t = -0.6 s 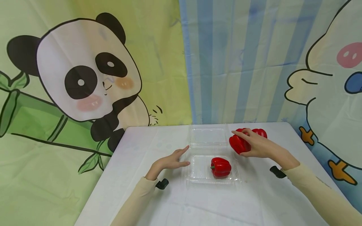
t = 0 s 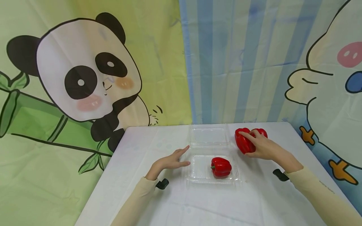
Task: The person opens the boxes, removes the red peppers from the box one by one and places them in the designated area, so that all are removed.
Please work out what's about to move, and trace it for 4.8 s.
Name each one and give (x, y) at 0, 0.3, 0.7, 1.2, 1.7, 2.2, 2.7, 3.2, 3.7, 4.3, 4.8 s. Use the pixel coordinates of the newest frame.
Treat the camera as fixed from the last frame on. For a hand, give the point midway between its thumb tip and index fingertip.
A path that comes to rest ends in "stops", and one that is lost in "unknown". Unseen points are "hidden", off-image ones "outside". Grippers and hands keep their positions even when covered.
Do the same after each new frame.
red bell pepper: (245, 143) (245, 145) (246, 149) stops
right hand: (244, 146) (243, 147) (243, 151) (243, 154) (243, 153) (242, 153) (243, 152) (238, 152) (228, 155) (220, 169) (218, 170)

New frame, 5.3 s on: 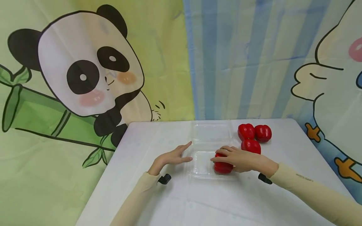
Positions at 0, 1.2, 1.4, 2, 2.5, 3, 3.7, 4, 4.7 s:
red bell pepper: (223, 163) (225, 158) (226, 157) (230, 152) (234, 150) (239, 148) (253, 146) (259, 145) (273, 145)
right hand: (222, 168) (225, 163) (226, 162) (229, 157) (232, 154) (238, 153) (252, 151) (257, 149) (270, 147)

